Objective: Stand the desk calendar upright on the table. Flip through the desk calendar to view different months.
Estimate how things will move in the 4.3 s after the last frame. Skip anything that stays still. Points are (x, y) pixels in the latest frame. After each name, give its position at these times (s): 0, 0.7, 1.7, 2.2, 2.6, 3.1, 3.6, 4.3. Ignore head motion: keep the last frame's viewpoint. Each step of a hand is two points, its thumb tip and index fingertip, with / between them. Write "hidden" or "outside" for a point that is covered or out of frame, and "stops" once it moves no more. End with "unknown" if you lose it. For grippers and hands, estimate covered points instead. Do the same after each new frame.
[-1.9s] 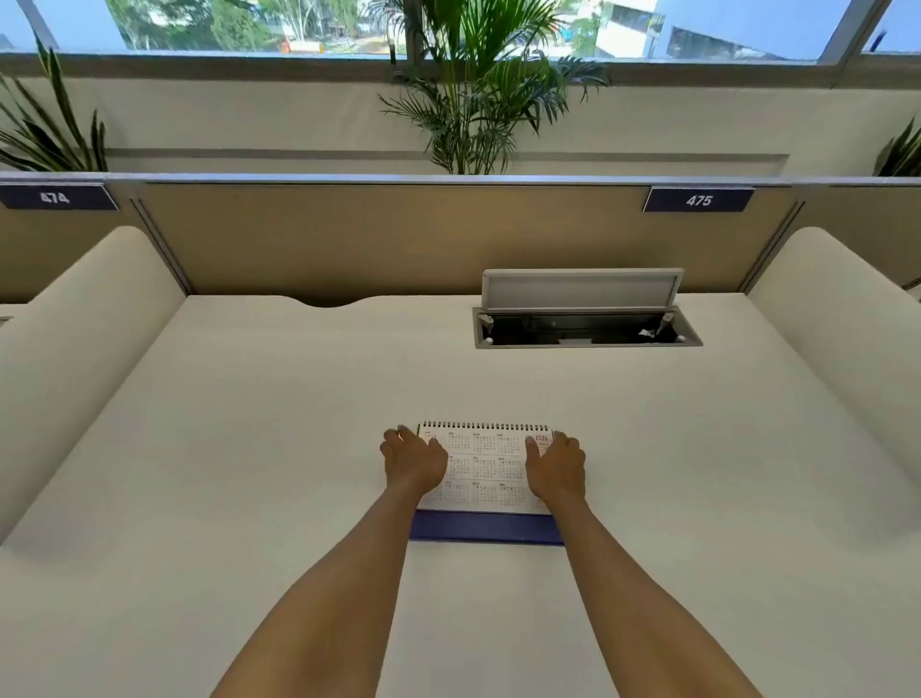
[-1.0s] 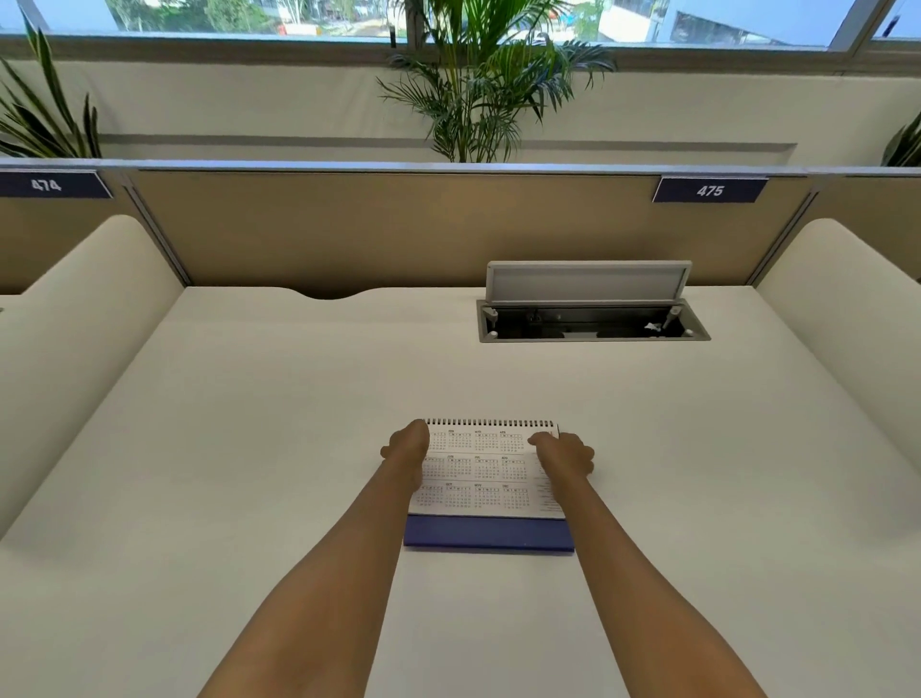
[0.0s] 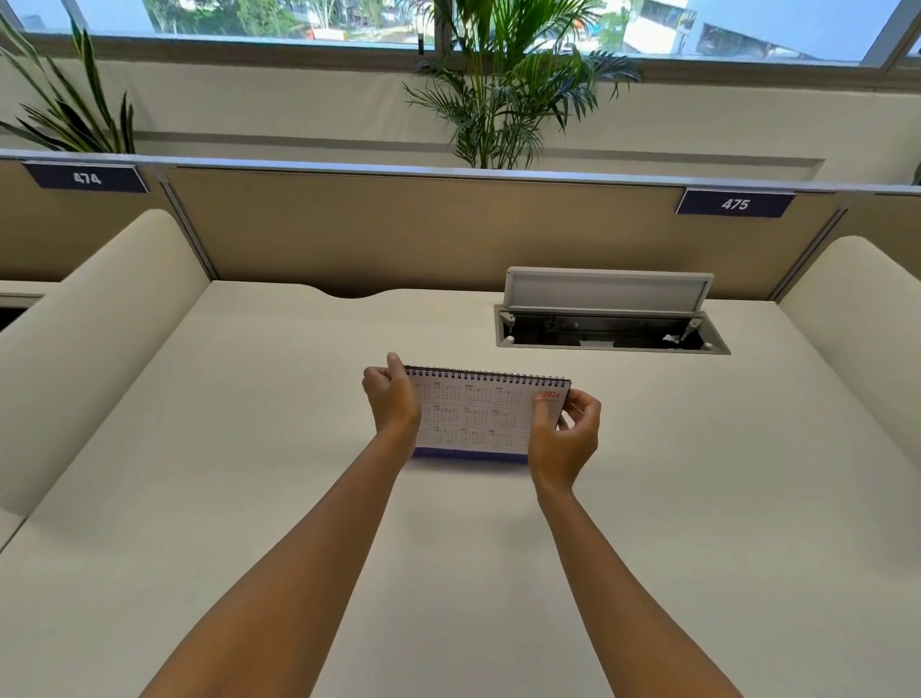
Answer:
left hand: (388, 358)/(398, 378) (399, 363)/(399, 386) (404, 361)/(399, 376) (408, 364)/(400, 377) (364, 344)/(416, 367) (407, 363)/(426, 365) (410, 366)/(413, 358) (415, 366)/(411, 366)
right hand: (545, 393)/(565, 393) (477, 468)/(480, 434) (478, 457)/(474, 460) (478, 458)/(488, 447) (480, 345)/(493, 336) (487, 273)/(494, 265) (575, 363)/(580, 357) (519, 438)/(556, 421)

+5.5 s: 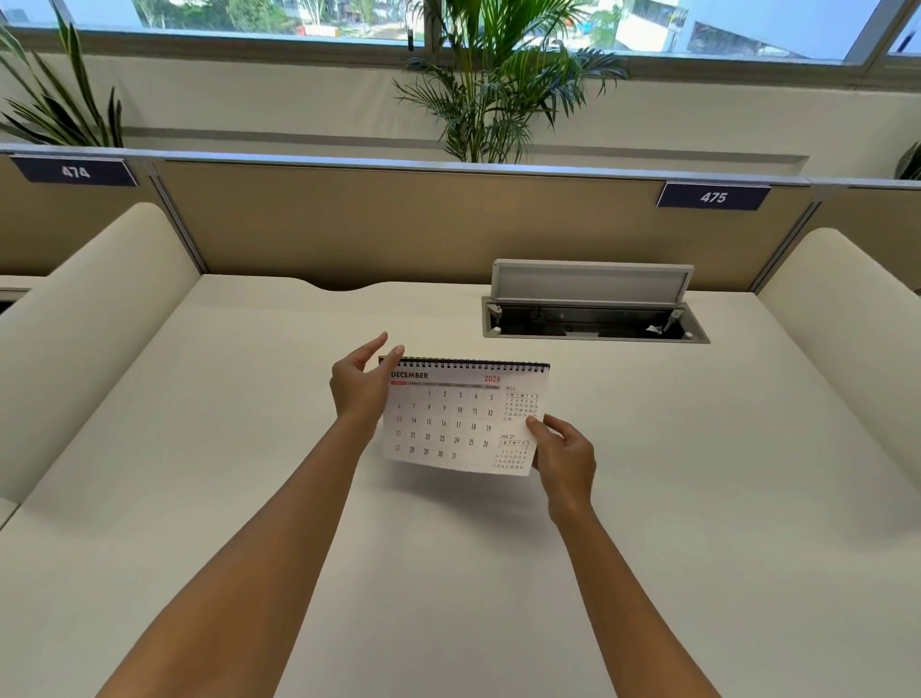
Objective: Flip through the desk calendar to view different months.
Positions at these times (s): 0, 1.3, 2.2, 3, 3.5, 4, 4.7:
left hand: (399, 347)/(385, 336) (388, 351)/(381, 348) (392, 351)/(390, 360) stops
right hand: (532, 422)/(539, 419) (563, 357)/(567, 345) (520, 441)/(535, 409) (532, 433)/(537, 435) (536, 434)/(539, 433) (534, 429)/(536, 436) (518, 422)/(519, 427)

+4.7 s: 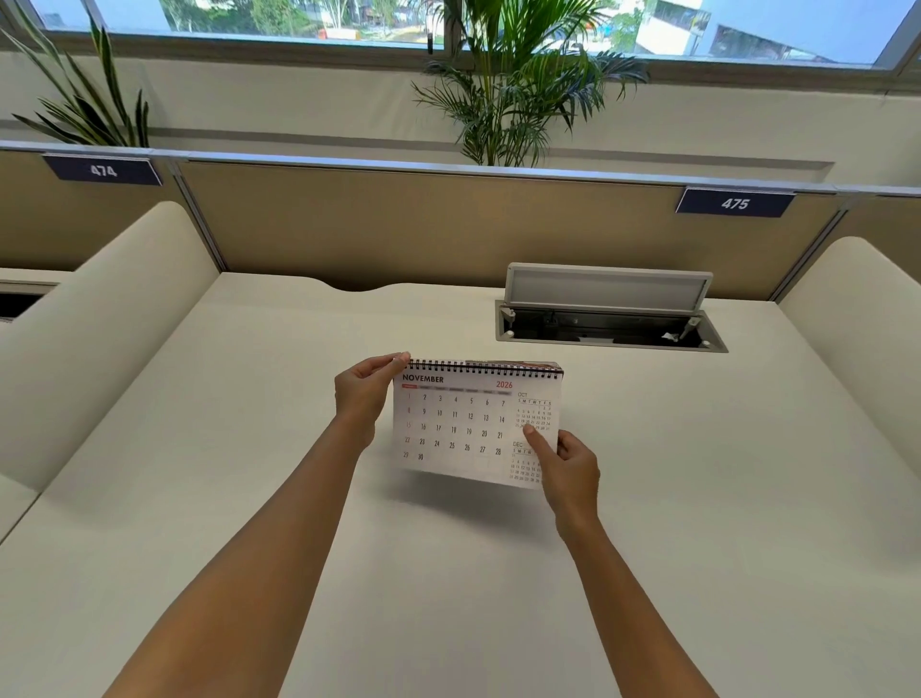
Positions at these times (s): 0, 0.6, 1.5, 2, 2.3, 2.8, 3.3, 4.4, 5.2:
left hand: (408, 356)/(403, 358) (369, 344)/(407, 357) (405, 355)/(400, 359) (407, 352)/(399, 363) (408, 353)/(401, 364) (409, 355)/(402, 365) (373, 338)/(405, 346) (406, 355)/(401, 362) (408, 352)/(400, 361)
right hand: (530, 428)/(531, 433) (613, 333)/(534, 341) (529, 442)/(553, 423) (529, 444)/(544, 438) (538, 441)/(536, 449) (555, 425)/(525, 423) (609, 371)/(529, 374) (541, 429)/(558, 413) (538, 440)/(549, 438)

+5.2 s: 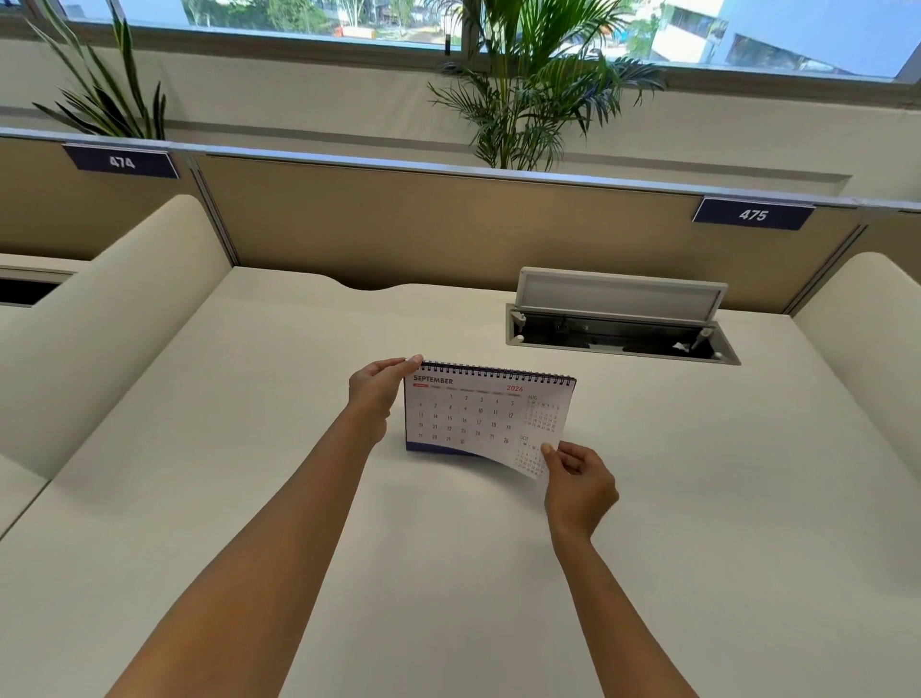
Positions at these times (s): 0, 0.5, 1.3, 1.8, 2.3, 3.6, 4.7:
right hand: (548, 447)/(559, 446) (556, 450)/(558, 446) (544, 468)/(552, 457) (541, 462)/(567, 450) (562, 461)/(557, 455) (541, 468)/(574, 447) (553, 436)/(542, 439)

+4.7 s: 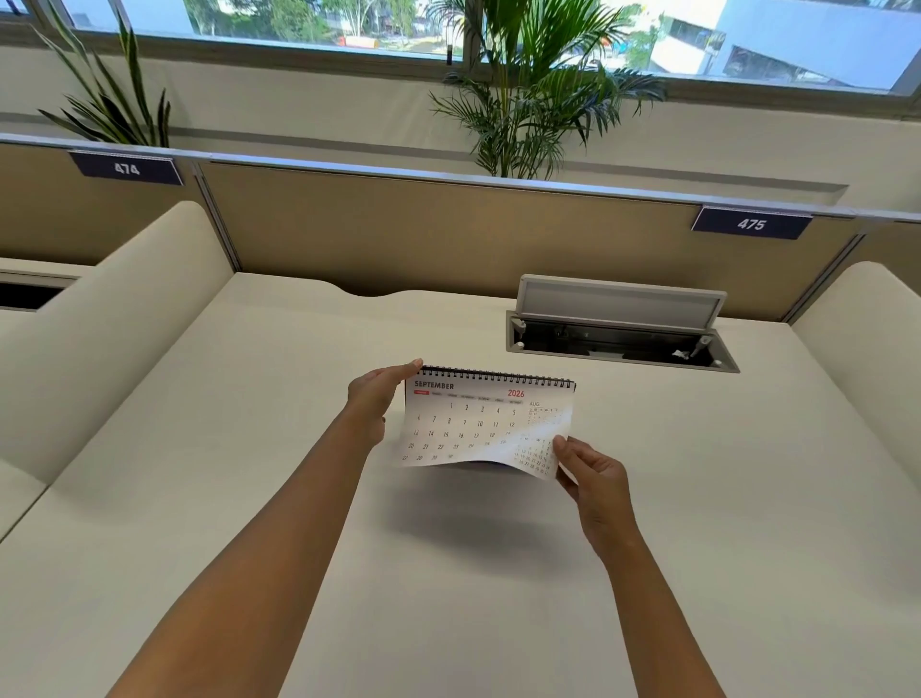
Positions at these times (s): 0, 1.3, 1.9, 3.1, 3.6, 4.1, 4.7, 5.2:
left hand: (422, 359)/(412, 374) (393, 352)/(410, 360) (416, 355)/(413, 367) (418, 356)/(411, 368) (418, 359)/(412, 369) (419, 359)/(412, 370) (387, 347)/(410, 358) (410, 359)/(416, 369)
right hand: (553, 443)/(542, 445) (602, 355)/(575, 359) (592, 378)/(595, 369) (541, 462)/(553, 457) (555, 465)/(562, 465) (558, 456)/(567, 452) (606, 375)/(563, 378) (595, 354)/(566, 352)

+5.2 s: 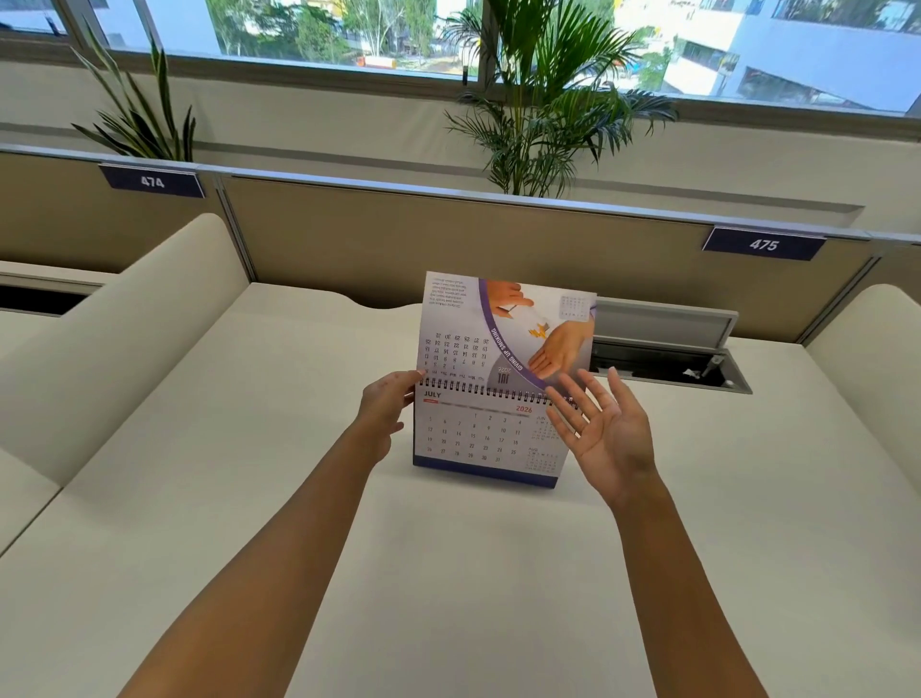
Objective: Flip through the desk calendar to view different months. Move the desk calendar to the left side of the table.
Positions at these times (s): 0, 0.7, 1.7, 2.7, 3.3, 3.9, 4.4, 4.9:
spiral-bound desk calendar with blue base: (491, 432) (493, 431) (493, 436) (492, 435) (491, 431) (492, 431) (494, 428) (458, 424)
left hand: (418, 373)/(425, 382) (426, 368)/(425, 377) (429, 368)/(427, 380) (404, 368)/(428, 382) (425, 372)/(425, 384) (427, 368)/(423, 380) (419, 362)/(418, 389) (363, 359)/(390, 377)
right hand: (603, 372)/(574, 369) (550, 459)/(564, 443) (553, 471)/(555, 468) (621, 401)/(556, 392) (624, 388)/(559, 383) (566, 406)/(572, 405) (560, 417)/(573, 408) (524, 405)/(535, 393)

